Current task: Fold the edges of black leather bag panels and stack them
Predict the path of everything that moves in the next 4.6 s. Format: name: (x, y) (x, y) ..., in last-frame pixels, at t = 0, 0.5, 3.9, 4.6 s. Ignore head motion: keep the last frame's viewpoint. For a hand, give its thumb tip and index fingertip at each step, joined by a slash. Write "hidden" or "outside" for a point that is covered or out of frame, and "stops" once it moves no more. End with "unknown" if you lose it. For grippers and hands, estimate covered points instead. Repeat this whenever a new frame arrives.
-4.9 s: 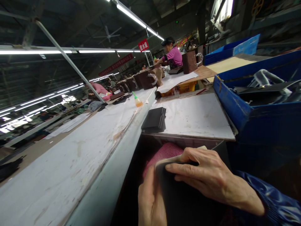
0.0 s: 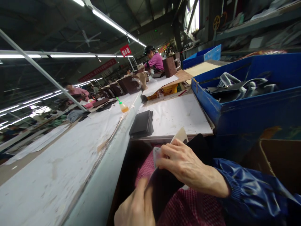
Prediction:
beige-backed bag panel with black strips: (173, 151) (161, 146) (169, 158) (173, 186)
black leather panel: (172, 179) (161, 177) (190, 185) (165, 194)
left hand: (147, 182)/(150, 175) (141, 179)/(143, 168) (161, 167)/(166, 168) (143, 155)/(146, 170)
right hand: (161, 161)/(159, 168) (181, 142)/(183, 141) (176, 160)/(184, 149) (169, 144)/(162, 153)

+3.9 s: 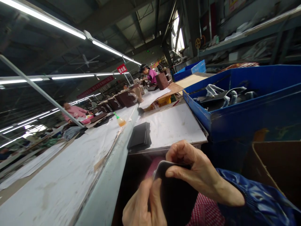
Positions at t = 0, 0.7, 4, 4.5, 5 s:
beige-backed bag panel with black strips: (159, 171) (165, 198) hidden hidden hidden
black leather panel: (178, 195) (157, 207) hidden hidden hidden
left hand: (153, 180)/(158, 181) (136, 169)/(140, 185) (155, 168)/(146, 167) stops
right hand: (162, 171)/(171, 160) (158, 157)/(154, 166) (218, 164)/(222, 165) unknown

